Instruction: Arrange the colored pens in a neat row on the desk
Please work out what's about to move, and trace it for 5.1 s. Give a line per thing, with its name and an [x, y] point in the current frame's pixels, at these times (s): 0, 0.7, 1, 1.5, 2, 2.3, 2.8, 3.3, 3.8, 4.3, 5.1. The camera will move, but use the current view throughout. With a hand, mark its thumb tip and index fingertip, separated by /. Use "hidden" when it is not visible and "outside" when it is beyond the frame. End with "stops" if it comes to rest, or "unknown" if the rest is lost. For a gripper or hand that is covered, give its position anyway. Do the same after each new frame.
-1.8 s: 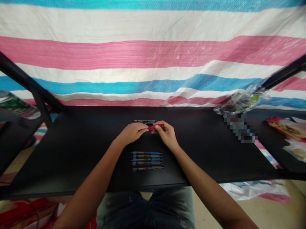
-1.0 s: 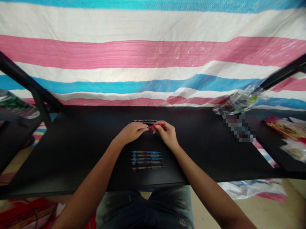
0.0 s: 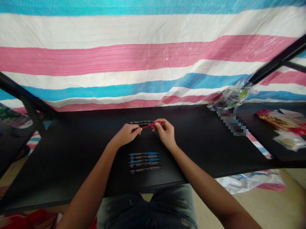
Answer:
right hand: [155, 122]/[155, 123] [153, 124]/[152, 124] [152, 124]/[152, 125] [152, 127]/[151, 127] [152, 126]/[150, 128] [154, 123]/[152, 126] [156, 122]/[154, 122] [152, 125]/[151, 125] [153, 125]/[150, 127] [157, 121]/[155, 123] [153, 124]/[152, 126]

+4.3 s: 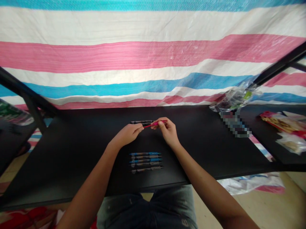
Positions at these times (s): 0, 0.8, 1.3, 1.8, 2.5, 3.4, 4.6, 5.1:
right hand: [159, 121]/[157, 122] [156, 124]/[153, 126] [158, 122]/[155, 124] [153, 126]/[151, 127] [157, 123]/[155, 123] [156, 124]/[154, 127] stops

